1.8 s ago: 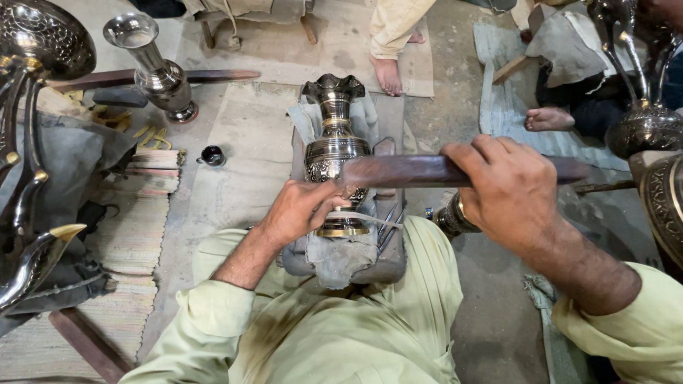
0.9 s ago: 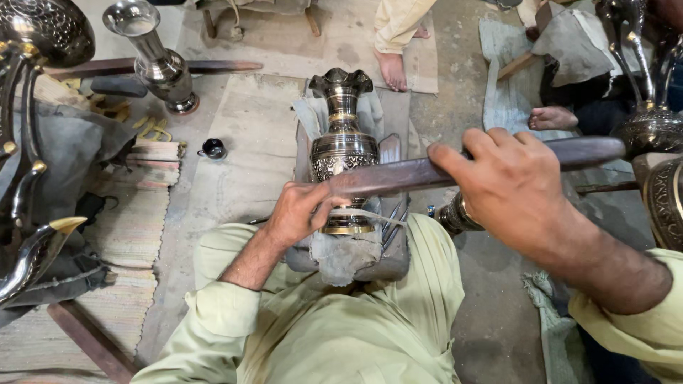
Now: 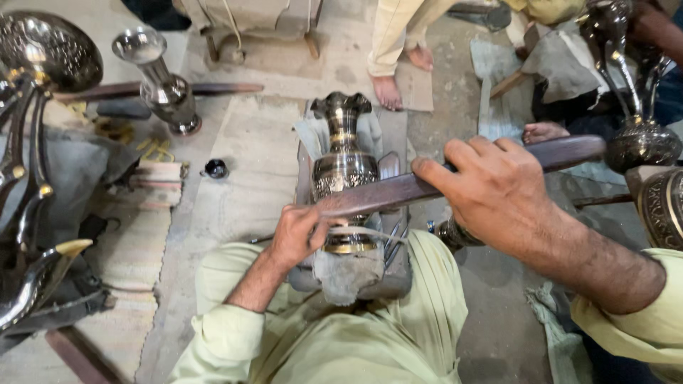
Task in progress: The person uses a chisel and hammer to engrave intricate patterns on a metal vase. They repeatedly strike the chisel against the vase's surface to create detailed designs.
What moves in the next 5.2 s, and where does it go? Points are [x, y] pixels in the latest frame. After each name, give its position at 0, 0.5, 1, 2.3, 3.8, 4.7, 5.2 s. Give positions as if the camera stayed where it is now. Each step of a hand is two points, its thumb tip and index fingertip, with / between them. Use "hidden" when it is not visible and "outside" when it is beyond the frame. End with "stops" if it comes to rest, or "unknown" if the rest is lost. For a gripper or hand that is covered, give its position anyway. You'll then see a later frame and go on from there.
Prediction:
dark wooden mallet stick: [462, 177] [439, 189] [423, 193] [392, 233] [446, 139] [448, 130] [447, 136]
small wooden-handled chisel: hidden hidden hidden [321, 140] [365, 136] [357, 144] [359, 144]
left hand: [325, 219]/[338, 212] [324, 223]/[332, 219] [323, 215]/[329, 207] [333, 172]/[331, 148] [357, 169]/[354, 148] stops
right hand: [453, 180]/[422, 164] [441, 190]/[417, 170] [429, 204]/[420, 172] [368, 245]/[377, 231] [436, 153]/[443, 137] [435, 147]/[444, 132] [434, 149]/[440, 123]

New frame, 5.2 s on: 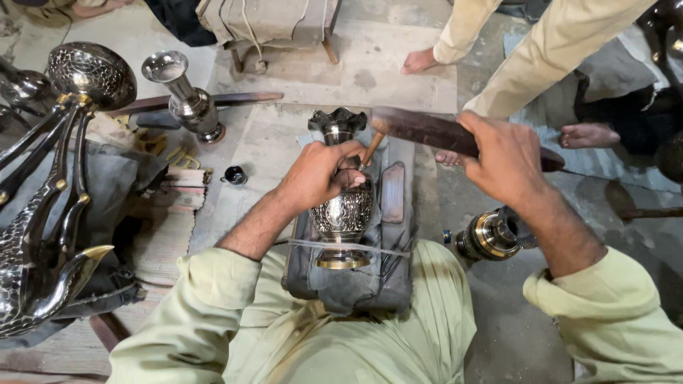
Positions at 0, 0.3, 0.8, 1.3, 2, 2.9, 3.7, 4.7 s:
dark wooden mallet stick: [467, 140] [462, 127] [464, 139] [457, 125] [456, 132] [449, 125] [448, 121] [443, 118]
small wooden-handled chisel: [369, 153] [366, 153] [365, 153] [359, 154] [356, 153] [348, 152] [344, 154] [336, 155]
left hand: [365, 180]/[364, 159] [361, 180]/[360, 159] [359, 179]/[359, 161] [354, 179]/[355, 159] [344, 176]/[353, 157] [340, 178]/[346, 158] [339, 181]/[344, 160] [328, 179]/[333, 159]
right hand: [453, 154]/[460, 126] [448, 146]/[466, 128] [435, 154]/[456, 128] [444, 143]/[462, 122] [442, 144]/[453, 121] [445, 140]/[444, 119] [442, 133]/[439, 111] [438, 131]/[426, 105]

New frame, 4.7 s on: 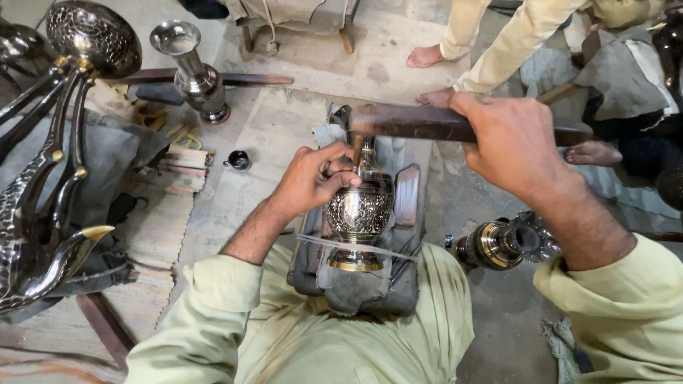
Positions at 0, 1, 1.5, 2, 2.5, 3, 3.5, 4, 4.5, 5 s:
dark wooden mallet stick: [472, 126] [452, 109] [461, 113] [444, 106] [431, 101] [462, 161] [494, 143] [494, 129] [484, 129] [488, 120]
small wooden-handled chisel: [356, 153] [347, 159] [343, 159] [339, 162] [338, 163] [356, 135] [398, 145] [396, 145] [394, 145] [388, 144]
left hand: [346, 176]/[353, 157] [340, 182]/[351, 162] [334, 182]/[347, 167] [335, 182]/[345, 168] [335, 185]/[341, 173] [362, 165]/[363, 147] [391, 171]/[393, 151] [389, 172]/[391, 153] stops
right hand: [465, 138]/[456, 111] [441, 127]/[449, 101] [454, 129]/[441, 102] [438, 123]/[431, 94] [428, 121]/[427, 91] [442, 186]/[440, 169] [471, 160]/[482, 140] [477, 149]/[482, 123] [473, 149]/[484, 128] [476, 142]/[489, 122]

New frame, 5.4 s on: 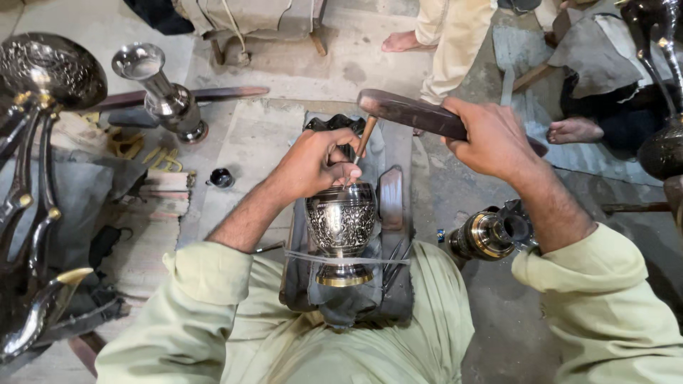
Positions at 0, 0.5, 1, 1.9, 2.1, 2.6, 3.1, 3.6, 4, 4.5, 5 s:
dark wooden mallet stick: [452, 124] [446, 122] [444, 118] [442, 81] [432, 85] [428, 96] [427, 97] [414, 85] [420, 93] [424, 93] [411, 138]
small wooden-handled chisel: [363, 144] [357, 145] [351, 147] [340, 147] [337, 148] [336, 146] [332, 147] [328, 150] [325, 150] [325, 149] [291, 148]
left hand: [356, 174]/[356, 155] [350, 175]/[353, 158] [346, 176]/[351, 160] [335, 174]/[343, 157] [337, 171]/[340, 157] [337, 172]/[339, 157] [334, 172]/[338, 159] [330, 173]/[335, 158] [330, 173]/[334, 160] [328, 173]/[332, 158] [306, 157]/[303, 146]
right hand: [444, 140]/[445, 117] [439, 138]/[440, 119] [439, 132]/[437, 112] [429, 112]/[438, 87] [435, 107]/[442, 83] [422, 118]/[422, 95] [427, 113]/[417, 89] [409, 106]/[415, 83] [417, 108]/[406, 84] [424, 109]/[402, 81] [391, 172]/[400, 158]

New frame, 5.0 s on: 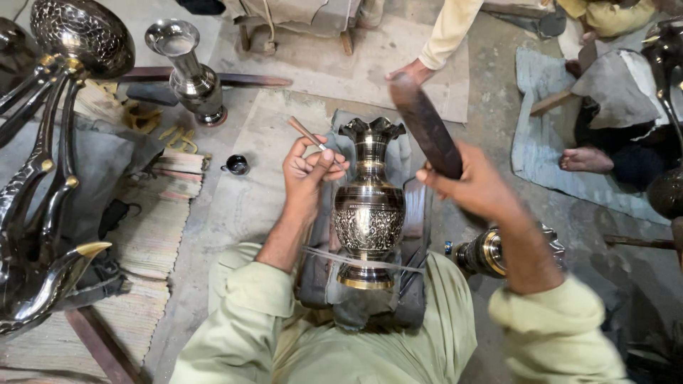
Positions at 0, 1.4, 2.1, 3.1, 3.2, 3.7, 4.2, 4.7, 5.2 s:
dark wooden mallet stick: [440, 147] [447, 202] [494, 152] [489, 151] [487, 146] [500, 150] [484, 155] [457, 193] [469, 192]
small wooden-handled chisel: [315, 141] [384, 159] [389, 170] [380, 159] [380, 162] [381, 160] [6, 109] outside [360, 146]
left hand: [329, 152]/[326, 141] [379, 190]/[384, 166] [384, 193]/[387, 169] [369, 186]/[376, 163] [369, 185]/[379, 163] [369, 185]/[380, 164] [41, 121]/outside outside [362, 176]/[365, 154]
right hand: [415, 178]/[425, 166] [434, 214]/[426, 200] [486, 174]/[487, 141] [480, 168]/[486, 141] [480, 166]/[487, 141] [484, 164]/[481, 134] [474, 183]/[484, 169] [448, 217]/[463, 206] [455, 219]/[454, 199]

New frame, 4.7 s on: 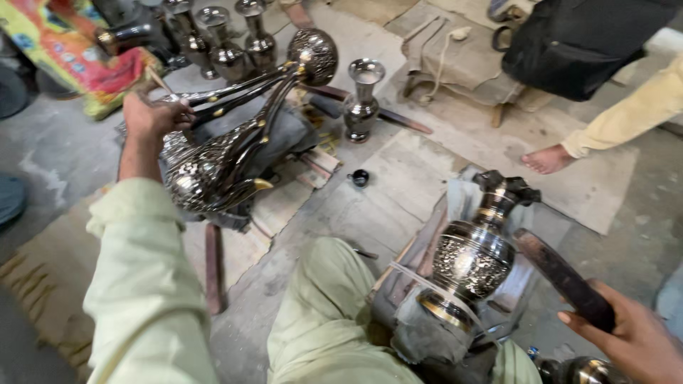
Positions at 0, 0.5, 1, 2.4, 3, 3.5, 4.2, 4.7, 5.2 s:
dark wooden mallet stick: [582, 297] [602, 293] [619, 277] [657, 248] [654, 237] [654, 232] [639, 220] [632, 217] [643, 222]
small wooden-handled chisel: [164, 86] [497, 203] [516, 219] [506, 218] [504, 216] [500, 215] [491, 215] [490, 213] [485, 214]
left hand: [187, 96]/[169, 76] [487, 229]/[498, 211] [497, 239]/[515, 220] [486, 237]/[504, 217] [484, 237]/[500, 217] [484, 237]/[499, 219] [473, 230]/[492, 215] stops
right hand: [561, 317]/[584, 313] [575, 313]/[580, 295] [592, 287]/[613, 270] [640, 264]/[645, 229] [635, 253]/[640, 221] [634, 243]/[635, 211] [622, 233]/[627, 203] [621, 235]/[625, 202] [623, 238]/[617, 200]

